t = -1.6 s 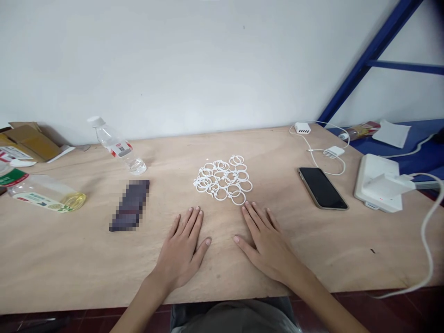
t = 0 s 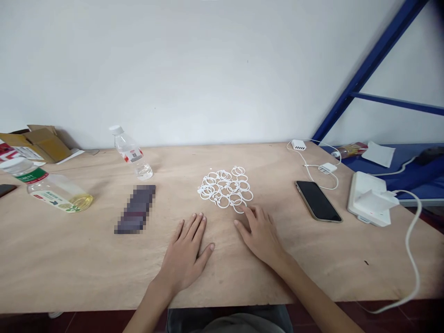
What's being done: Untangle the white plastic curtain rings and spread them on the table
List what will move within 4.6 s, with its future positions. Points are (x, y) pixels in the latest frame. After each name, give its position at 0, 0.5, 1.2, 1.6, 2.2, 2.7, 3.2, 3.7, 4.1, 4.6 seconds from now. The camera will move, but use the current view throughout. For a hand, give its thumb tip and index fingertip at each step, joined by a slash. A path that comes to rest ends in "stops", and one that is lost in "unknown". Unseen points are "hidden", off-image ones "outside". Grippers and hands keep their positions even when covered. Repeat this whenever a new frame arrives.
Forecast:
white plastic curtain ring: (239, 206) (242, 198) (213, 197) stops
left hand: (211, 244)/(207, 217) (227, 216)/(230, 204) (210, 193)/(210, 204) (211, 200)/(211, 206) (216, 199)/(215, 195) (212, 197)/(214, 197) (213, 197)/(218, 196) (214, 198)/(219, 199) (215, 198)/(219, 204) (211, 198)/(215, 200)
right hand: (239, 220)/(239, 208) (244, 200)/(243, 205) (218, 194)/(218, 196) (216, 194)/(215, 196) (220, 191)/(221, 196) (218, 192)/(217, 195) (219, 192)/(218, 196) (218, 193)/(217, 197) (218, 192)/(218, 199) (233, 188)/(234, 189)

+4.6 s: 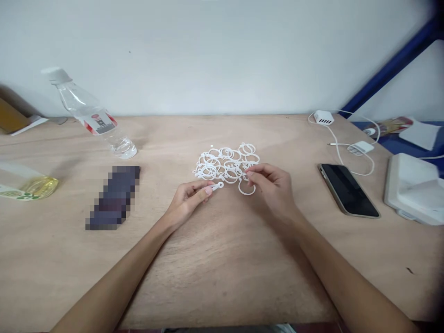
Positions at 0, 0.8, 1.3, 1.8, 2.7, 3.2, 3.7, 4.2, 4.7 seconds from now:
white plastic curtain ring: (214, 188) (209, 192) (215, 206) (212, 219) (212, 219) (212, 219) (212, 219) (212, 219) (201, 221)
white plastic curtain ring: (247, 186) (240, 182) (234, 184) (227, 205) (222, 194) (217, 194) (217, 194) (214, 204) (203, 217)
left hand: (213, 188)/(217, 189) (217, 193)/(215, 187) (220, 210)/(223, 199) (213, 185)/(215, 194) (220, 194)/(225, 192) (219, 195)/(218, 207) (219, 195)/(221, 206) (225, 209)/(222, 206) (206, 225)/(206, 206)
right hand: (245, 174)/(245, 176) (241, 185)/(245, 192) (239, 190)/(240, 193) (217, 200)/(218, 198) (220, 196)/(216, 201) (228, 187)/(222, 194) (223, 188)/(224, 198) (230, 182)/(230, 191) (236, 178)/(234, 193)

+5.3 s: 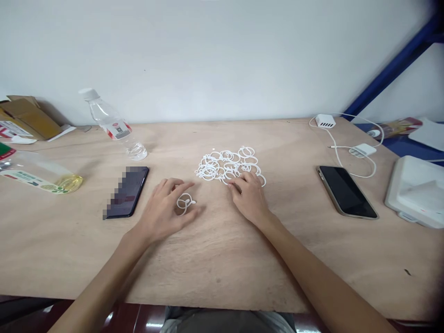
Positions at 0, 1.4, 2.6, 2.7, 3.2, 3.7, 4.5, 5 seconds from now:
white plastic curtain ring: (231, 177) (234, 172) (223, 186) (222, 187) (223, 187) (228, 195) (227, 194) (222, 207)
left hand: (199, 206)/(196, 184) (232, 200)/(235, 182) (214, 179)/(218, 196) (213, 179)/(216, 197) (216, 179)/(213, 197) (226, 184)/(224, 202) (225, 191)/(233, 194) (216, 179)/(223, 185)
right hand: (231, 183)/(226, 184) (231, 167)/(235, 168) (226, 178)/(230, 189) (226, 178)/(231, 190) (226, 178)/(230, 190) (233, 181)/(232, 176) (235, 181)/(236, 184) (226, 187)/(227, 185)

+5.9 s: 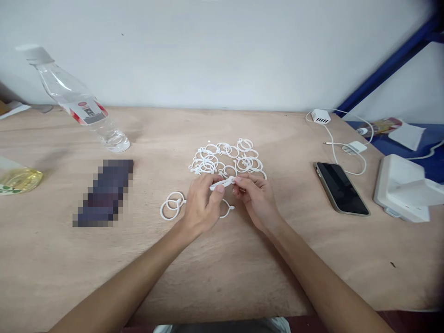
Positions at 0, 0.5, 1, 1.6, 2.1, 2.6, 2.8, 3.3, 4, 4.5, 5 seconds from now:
white plastic curtain ring: (221, 184) (223, 186) (223, 186) (229, 189) (227, 185) (211, 194) (203, 202) hidden hidden hidden hidden
white plastic curtain ring: hidden hidden hidden hidden (240, 169) (244, 170) (247, 173) (233, 184) (217, 189) (217, 194) (213, 194)
left hand: (221, 182)/(223, 186) (215, 184)/(214, 199) (216, 183)/(214, 199) (228, 190)/(232, 194) (225, 184)/(223, 197) (219, 196)/(208, 198) (209, 207)/(204, 194) (224, 176)/(224, 191) (220, 190)/(215, 192) (222, 192)/(213, 202) (219, 194)/(215, 189)
right hand: (233, 177)/(233, 186) (232, 179)/(233, 192) (234, 176)/(235, 192) (235, 182)/(229, 181) (242, 166)/(241, 172) (249, 164)/(242, 163) (249, 163)/(243, 170) (239, 172)/(232, 181) (229, 179)/(227, 184) (226, 183)/(225, 191) (234, 189)/(234, 186)

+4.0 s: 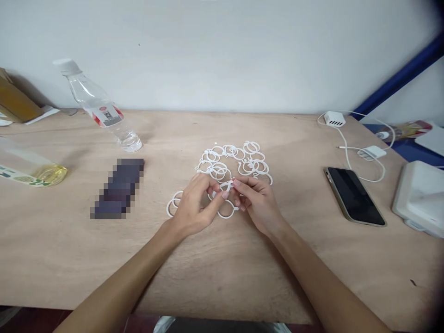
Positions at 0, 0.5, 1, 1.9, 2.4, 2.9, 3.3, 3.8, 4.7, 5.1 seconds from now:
white plastic curtain ring: (220, 190) (220, 195) (217, 195) (210, 204) (210, 204) (210, 204) (210, 204) (210, 204) hidden hidden
white plastic curtain ring: hidden hidden (240, 187) (223, 184) (223, 189) (224, 188) (223, 189) (218, 195) (218, 200) (218, 200)
left hand: (224, 191)/(219, 193) (225, 193)/(217, 203) (223, 195)/(220, 191) (225, 192)/(221, 174) (227, 196)/(230, 179) (227, 192)/(232, 182) (226, 192)/(231, 184) (219, 203)/(225, 190) (212, 186)/(218, 177) (207, 185)/(217, 176)
right hand: (232, 181)/(230, 186) (229, 185)/(229, 193) (238, 191)/(238, 188) (230, 185)/(228, 191) (235, 180)/(230, 180) (234, 181)/(232, 186) (234, 182)/(232, 186) (232, 186)/(229, 188) (229, 180)/(227, 178) (230, 179)/(228, 176)

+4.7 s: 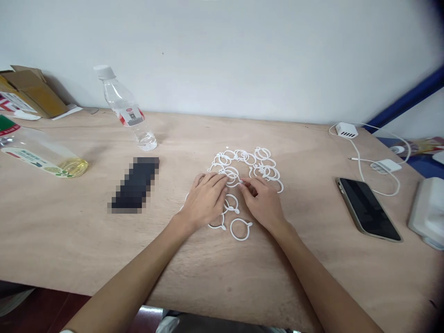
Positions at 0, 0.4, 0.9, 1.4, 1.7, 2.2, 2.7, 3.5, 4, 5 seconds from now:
white plastic curtain ring: (232, 179) (235, 178) (237, 178) (237, 179) (233, 183) (234, 184) (230, 186) (224, 194) (224, 194) hidden
white plastic curtain ring: hidden hidden hidden hidden hidden (240, 177) (240, 177) (238, 177) (230, 183) (233, 186)
left hand: (225, 188)/(230, 179) (220, 187)/(229, 179) (220, 188)/(232, 181) (222, 188)/(229, 175) (238, 190)/(235, 174) (237, 186)/(240, 189) (237, 188)/(235, 184) (233, 190)/(229, 172) (234, 191)/(234, 175) (235, 186)/(236, 184)
right hand: (242, 184)/(239, 181) (244, 182)/(241, 179) (243, 180)/(244, 176) (245, 181)/(246, 176) (246, 180)/(242, 178) (247, 180)/(244, 184) (247, 178)/(242, 184) (242, 180)/(240, 183) (246, 178)/(241, 188) (244, 181)/(241, 192)

